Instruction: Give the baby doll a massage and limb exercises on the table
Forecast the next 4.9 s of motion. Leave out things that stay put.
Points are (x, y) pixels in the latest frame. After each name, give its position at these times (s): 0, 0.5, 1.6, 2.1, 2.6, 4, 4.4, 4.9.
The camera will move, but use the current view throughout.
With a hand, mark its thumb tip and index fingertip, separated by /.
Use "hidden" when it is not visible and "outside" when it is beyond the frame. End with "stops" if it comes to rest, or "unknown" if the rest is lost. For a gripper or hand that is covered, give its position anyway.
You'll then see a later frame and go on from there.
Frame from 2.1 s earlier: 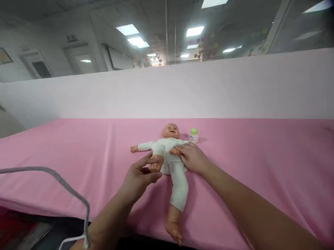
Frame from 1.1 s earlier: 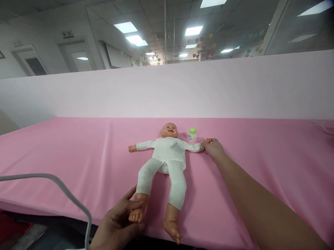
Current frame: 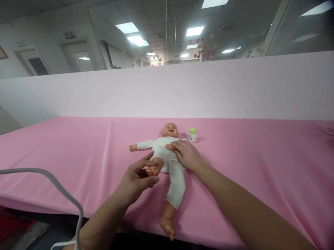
left hand: (159, 179)/(158, 165) (145, 227)/(145, 208) (165, 176)/(163, 162) (150, 234)/(150, 213) (153, 212)/(153, 196) (143, 232)/(147, 213) (131, 193)/(134, 187) (135, 153)/(130, 146)
right hand: (176, 150)/(170, 145) (202, 139)/(207, 136) (173, 153)/(167, 151) (202, 135)/(207, 133) (193, 136)/(201, 129) unknown

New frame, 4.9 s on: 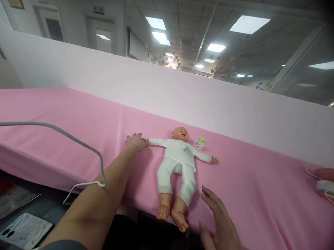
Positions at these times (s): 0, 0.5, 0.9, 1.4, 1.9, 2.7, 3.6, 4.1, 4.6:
left hand: (147, 144)/(142, 136) (148, 143)/(145, 140) (154, 131)/(151, 131) (155, 134)/(153, 131) (156, 135)/(153, 128) (162, 137)/(161, 126) (177, 147)/(182, 144) (175, 142)/(178, 137) (161, 131)/(162, 134)
right hand: (202, 222)/(203, 195) (182, 220)/(182, 198) (210, 213)/(209, 193) (211, 211)/(215, 197) (206, 213)/(209, 197) (203, 216)/(205, 199) (192, 153)/(191, 146) (205, 184)/(204, 171) (198, 220)/(197, 200)

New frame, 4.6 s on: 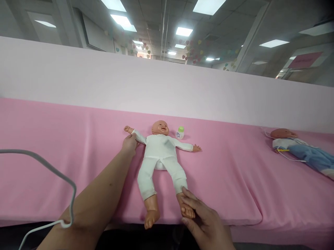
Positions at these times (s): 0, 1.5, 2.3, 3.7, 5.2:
left hand: (137, 131)/(139, 134) (144, 134)/(144, 136) (156, 144)/(159, 137) (143, 131)/(145, 133) unknown
right hand: (184, 216)/(181, 196) (186, 212)/(182, 192) (180, 172)/(181, 157) (184, 212)/(178, 191) (194, 220)/(193, 199)

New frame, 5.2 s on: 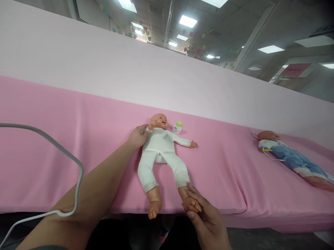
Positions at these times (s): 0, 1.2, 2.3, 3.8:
right hand: (189, 210)/(188, 191) (176, 161)/(176, 148) (176, 205)/(172, 185) (173, 205)/(169, 187)

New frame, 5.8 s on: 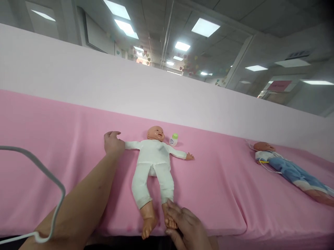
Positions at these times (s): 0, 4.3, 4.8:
right hand: (171, 228)/(163, 207) (171, 155)/(174, 154) (156, 162)/(156, 149)

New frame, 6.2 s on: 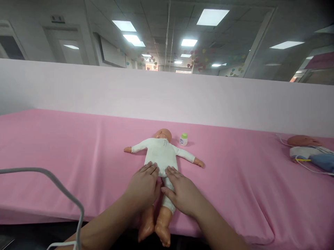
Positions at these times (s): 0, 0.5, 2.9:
left hand: (159, 181)/(160, 169) (158, 169)/(161, 166) unknown
right hand: (163, 188)/(165, 169) (167, 174)/(165, 163) (166, 151)/(167, 147)

